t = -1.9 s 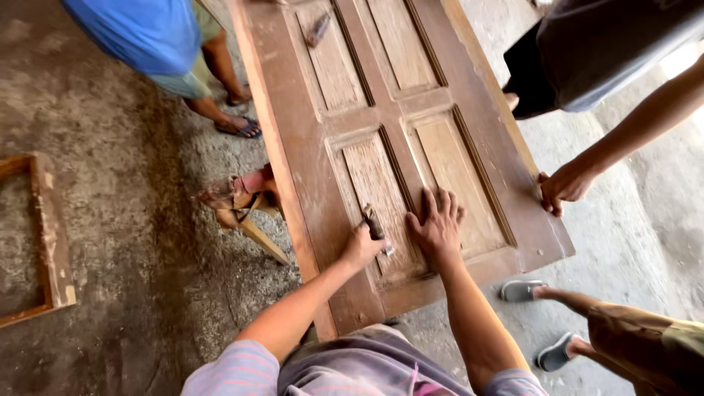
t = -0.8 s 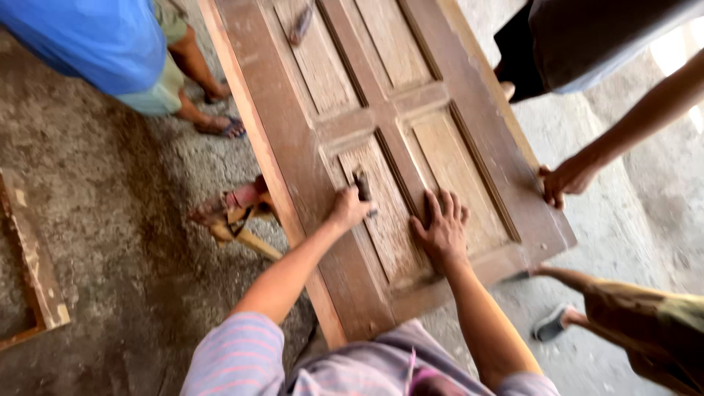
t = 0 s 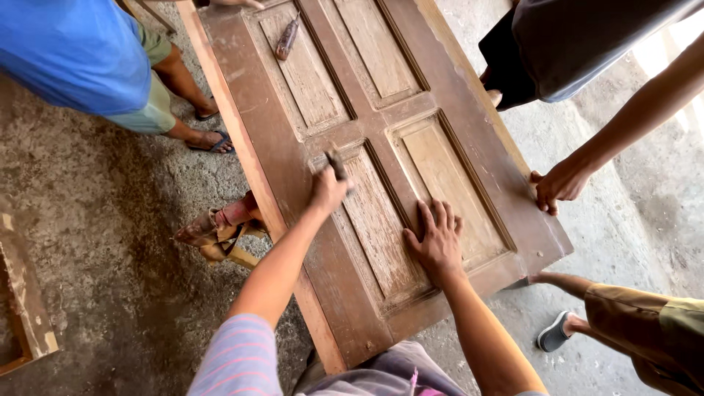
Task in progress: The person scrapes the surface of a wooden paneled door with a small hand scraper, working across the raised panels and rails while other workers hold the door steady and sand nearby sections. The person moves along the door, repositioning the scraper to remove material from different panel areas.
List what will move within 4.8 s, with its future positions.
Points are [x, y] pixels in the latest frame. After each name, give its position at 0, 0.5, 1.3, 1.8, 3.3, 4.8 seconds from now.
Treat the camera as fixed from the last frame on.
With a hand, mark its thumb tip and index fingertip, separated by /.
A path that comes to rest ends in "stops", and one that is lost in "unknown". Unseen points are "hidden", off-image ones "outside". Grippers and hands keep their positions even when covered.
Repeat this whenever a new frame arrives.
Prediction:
dark-handled hand scraper: [338, 168] [330, 153] [341, 172] [349, 188] [313, 172] [355, 298]
left hand: [353, 185]/[346, 179] [345, 168]/[336, 162] [352, 185]/[346, 179] [357, 199]/[349, 192] [332, 189]/[324, 185] [373, 298]/[363, 281]
right hand: [404, 230]/[423, 200] [399, 229]/[416, 199] [400, 237]/[419, 206] [400, 241]/[418, 210] [386, 256]/[403, 226] [408, 273]/[421, 247]

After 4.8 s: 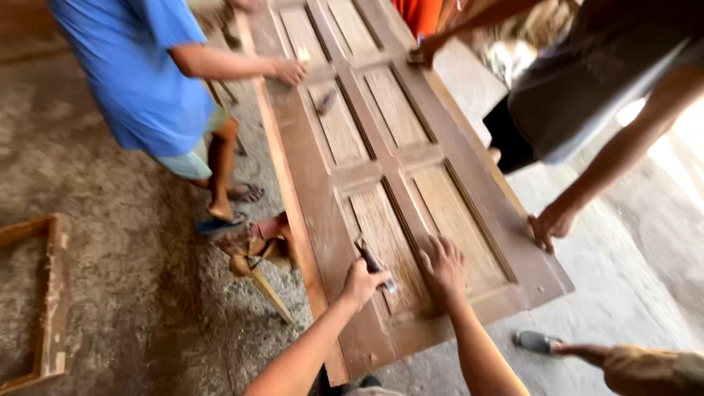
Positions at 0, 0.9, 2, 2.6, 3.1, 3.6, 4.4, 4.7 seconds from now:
dark-handled hand scraper: [372, 263] [371, 308] [364, 236] [361, 195] [362, 193] [357, 183] stops
left hand: [387, 264]/[379, 249] [354, 318]/[368, 311] [326, 228]/[330, 221] [337, 190]/[333, 187] [341, 195]/[342, 181] [335, 190]/[335, 178] stops
right hand: [417, 244]/[428, 226] [370, 325]/[374, 315] [359, 244]/[364, 232] [360, 200]/[362, 193] [360, 199]/[359, 198] [359, 187]/[358, 186] [359, 186]/[358, 180] [357, 185]/[358, 180]

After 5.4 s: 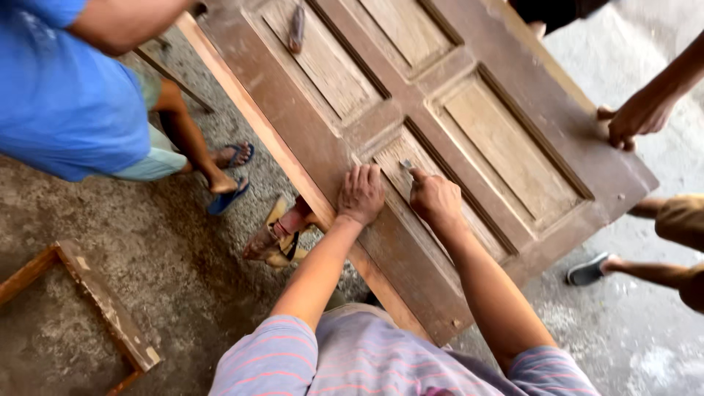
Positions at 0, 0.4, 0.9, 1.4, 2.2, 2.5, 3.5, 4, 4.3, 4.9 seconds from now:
dark-handled hand scraper: [412, 173] [402, 166] [407, 169] [407, 166] [405, 161] [404, 157] [409, 169] [402, 156] [400, 156] [408, 160]

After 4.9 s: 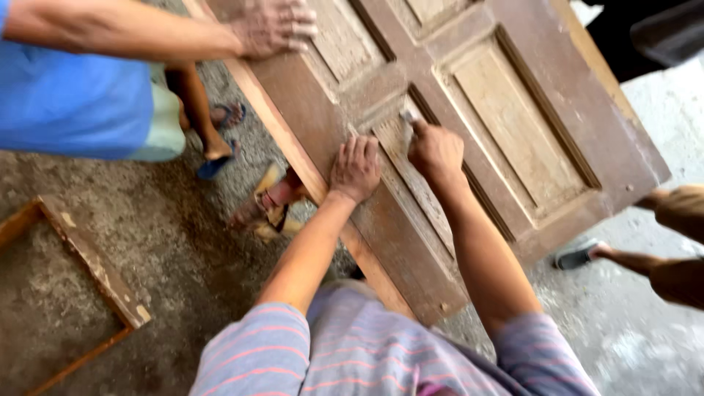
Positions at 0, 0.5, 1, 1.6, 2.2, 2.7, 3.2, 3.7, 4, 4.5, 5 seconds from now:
dark-handled hand scraper: [411, 120] [413, 120] [416, 131] [410, 129] [404, 131] [399, 122] [395, 116] [405, 127] [407, 123] [404, 110] [393, 119]
left hand: [374, 156]/[372, 144] [376, 156]/[375, 139] [375, 157]/[374, 141] [377, 158]/[375, 143] [374, 156]/[372, 141] [373, 153]/[370, 139] [371, 149]/[368, 135] [369, 152]/[368, 136] [368, 151]/[368, 137] [366, 148]/[364, 132] [365, 141]/[364, 129]
right hand: [417, 136]/[414, 124] [420, 133]/[416, 129] [418, 143]/[414, 126] [416, 143]/[412, 128] [408, 142]/[403, 126] [408, 140]/[400, 125] [404, 132]/[399, 121] [410, 143]/[407, 125] [413, 138]/[409, 123] [408, 131]/[403, 118] [402, 132]/[397, 123]

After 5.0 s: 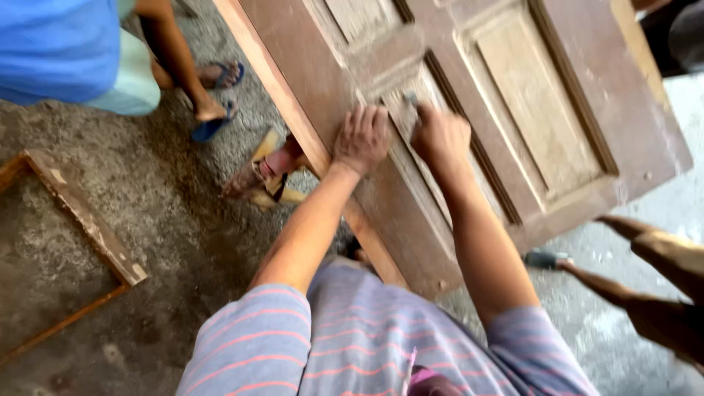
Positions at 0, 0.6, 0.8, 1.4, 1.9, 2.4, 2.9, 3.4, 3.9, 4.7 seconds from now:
dark-handled hand scraper: [415, 103] [400, 116] [402, 112] [403, 120] [400, 117] [405, 126] [434, 181] [440, 205] [445, 208] [352, 228]
left hand: [384, 126]/[383, 114] [383, 126]/[383, 108] [382, 124]/[381, 108] [382, 123]/[380, 108] [383, 124]/[380, 108] [384, 127]/[380, 109] [383, 132]/[382, 115] [384, 130]/[380, 108] [399, 226]/[397, 218] [316, 245]/[335, 226]
right hand: [424, 119]/[419, 108] [408, 127]/[404, 115] [410, 126]/[403, 115] [412, 137]/[402, 120] [411, 133]/[406, 124] [411, 138]/[405, 123] [437, 197]/[435, 181] [436, 217]/[447, 197] [442, 221]/[460, 199] [341, 238]/[365, 224]

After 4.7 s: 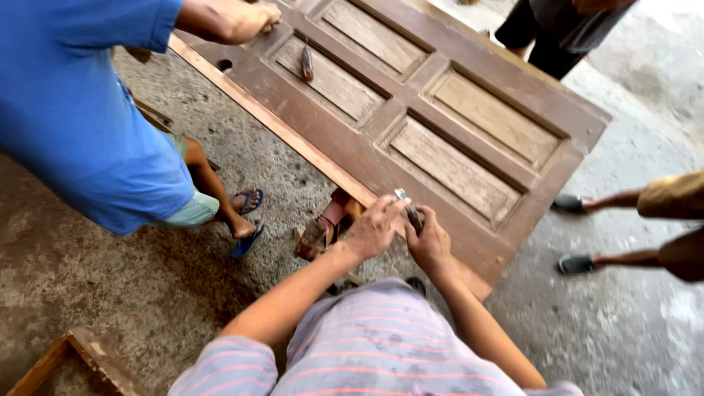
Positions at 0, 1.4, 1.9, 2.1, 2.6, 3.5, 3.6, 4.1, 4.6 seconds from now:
dark-handled hand scraper: [411, 213] [384, 118] [381, 127] [379, 127] [377, 121] [386, 117] [386, 115] [386, 114] [397, 109]
left hand: [393, 225]/[403, 199] [398, 124]/[388, 127] [395, 135]/[390, 135] [391, 134]/[387, 134] [390, 124]/[386, 128] [396, 123]/[390, 116] [396, 122]/[390, 116] [397, 119]/[391, 117] [397, 116]/[394, 112]
right hand: [406, 225]/[420, 207] [436, 142]/[448, 122] [430, 142]/[445, 122] [425, 139]/[441, 119] [426, 146]/[443, 124] stops

